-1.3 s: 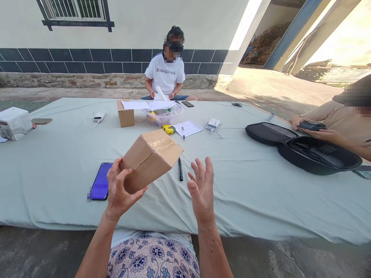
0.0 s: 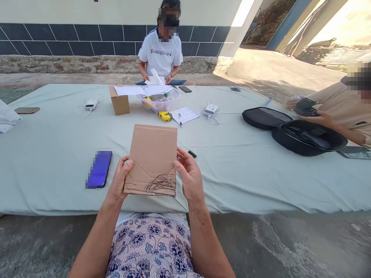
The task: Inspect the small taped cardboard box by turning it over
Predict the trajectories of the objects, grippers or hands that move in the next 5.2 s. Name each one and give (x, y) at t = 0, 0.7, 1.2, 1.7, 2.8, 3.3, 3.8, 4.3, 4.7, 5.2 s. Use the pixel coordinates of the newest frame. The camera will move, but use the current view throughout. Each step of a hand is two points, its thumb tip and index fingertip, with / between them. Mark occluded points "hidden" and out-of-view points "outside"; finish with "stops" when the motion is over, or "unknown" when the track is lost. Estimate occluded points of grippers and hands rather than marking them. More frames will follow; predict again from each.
small taped cardboard box with scribbles: (152, 160) (142, 151) (150, 153) (151, 162) (149, 165) (147, 150) (149, 149) (146, 142) stops
left hand: (132, 160)/(131, 158) (121, 154)/(128, 152) (129, 157)/(132, 147) unknown
right hand: (175, 160)/(176, 150) (166, 167)/(164, 154) (165, 165)/(170, 152) (172, 163)/(171, 153) (162, 159)/(167, 156) (162, 165)/(171, 147) (163, 163)/(170, 147) (159, 162)/(164, 149) (159, 163)/(162, 150) (157, 164)/(159, 153)

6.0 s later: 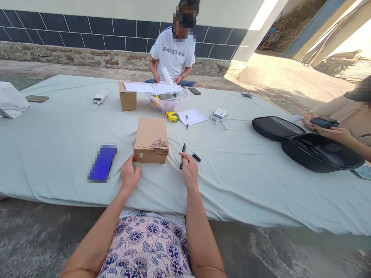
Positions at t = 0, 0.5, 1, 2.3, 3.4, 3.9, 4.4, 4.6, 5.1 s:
black marker pen: (183, 156) (170, 168) (163, 147) (180, 157) (182, 153) stops
smartphone with blue screen: (103, 164) (103, 164) (103, 164) (102, 162) (115, 166) (122, 155) (168, 152) (171, 153) (145, 148)
left hand: (138, 165)/(135, 155) (137, 165)/(135, 156) (137, 166)/(136, 157) (108, 158)/(105, 152) (107, 161)/(107, 162) (111, 154)/(109, 155) (157, 148)/(154, 150) (158, 149)/(156, 150) (132, 147)/(130, 147)
right hand: (183, 157)/(177, 153) (168, 166)/(169, 163) (164, 146)/(163, 146) (174, 159)/(176, 155) (188, 158)/(190, 153) (186, 160)/(178, 157) (173, 171)/(174, 159) (170, 174)/(177, 158) (179, 165)/(179, 156)

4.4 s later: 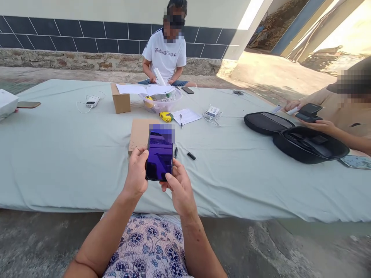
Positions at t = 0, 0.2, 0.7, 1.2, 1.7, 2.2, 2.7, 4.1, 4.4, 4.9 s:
small taped cardboard box with scribbles: (143, 139) (143, 139) (143, 139) (143, 139) (143, 139) (145, 143) (145, 144) (154, 147) (149, 147) (145, 153)
smartphone with blue screen: (160, 153) (162, 154) (137, 150) (102, 165) (99, 165) stops
left hand: (149, 149)/(147, 151) (150, 150)/(148, 152) (124, 149)/(123, 150) (93, 163)/(93, 163) (120, 156)/(115, 146) (135, 155)/(129, 142) (131, 153)/(123, 139) (144, 161)/(128, 140) (137, 160)/(129, 142) (131, 164)/(129, 147)
right hand: (165, 172)/(168, 159) (163, 174)/(170, 158) (171, 165)/(172, 156) (171, 161)/(172, 156) (162, 162)/(163, 154) (162, 162)/(164, 150) (163, 159)/(170, 144) (168, 163)/(177, 154) (166, 161)/(172, 154) (167, 142)/(167, 135)

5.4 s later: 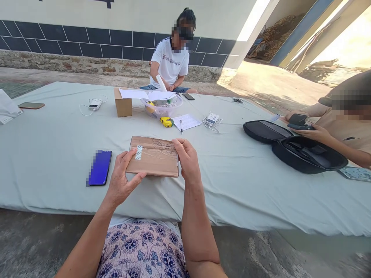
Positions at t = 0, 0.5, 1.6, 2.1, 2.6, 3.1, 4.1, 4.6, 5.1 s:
small taped cardboard box with scribbles: (152, 157) (146, 180) (154, 160) (157, 160) (147, 163) (153, 164) (136, 165) (132, 165) (149, 158)
left hand: (142, 170)/(136, 151) (133, 161)/(124, 158) (136, 167)/(126, 146) (147, 173)/(140, 153) (132, 160)/(126, 150) (134, 162)/(130, 147) (116, 157)/(123, 148) (104, 149)/(120, 149) (122, 152)/(129, 147)
right hand: (174, 140)/(172, 145) (166, 175)/(166, 164) (164, 168)/(182, 148) (164, 165)/(193, 148) (172, 164)/(174, 155) (178, 157)/(178, 152) (158, 165)/(158, 156) (154, 186)/(157, 157) (168, 175)/(164, 154)

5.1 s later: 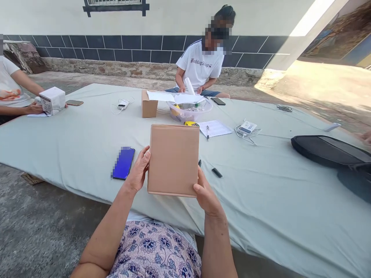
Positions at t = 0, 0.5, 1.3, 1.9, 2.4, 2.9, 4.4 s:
small taped cardboard box with scribbles: (173, 161) (185, 147) (175, 145) (182, 150) (182, 161) (179, 162) (174, 147)
left hand: (149, 151)/(154, 147) (157, 162)/(161, 153) (151, 158)/(156, 157) (163, 163)/(162, 160) (159, 161)/(162, 163) (159, 161)/(159, 158) (165, 173)/(170, 160)
right hand: (194, 181)/(188, 159) (201, 168)/(197, 158) (196, 168)/(193, 157) (176, 169)/(215, 157) (206, 166)/(204, 156) (204, 167)/(202, 156) (200, 169)/(198, 166)

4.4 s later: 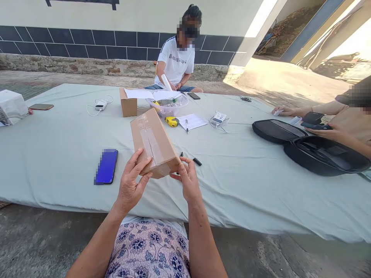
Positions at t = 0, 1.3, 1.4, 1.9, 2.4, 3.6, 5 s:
small taped cardboard box with scribbles: (154, 144) (153, 159) (153, 160) (159, 170) (165, 165) (160, 158) (160, 159)
left hand: (148, 171)/(150, 158) (154, 175)/(160, 174) (155, 177)/(160, 175) (163, 191)/(149, 153) (158, 186)/(149, 155) (158, 175)/(146, 155) (154, 173)/(144, 152)
right hand: (180, 162)/(179, 159) (192, 159)/(188, 153) stops

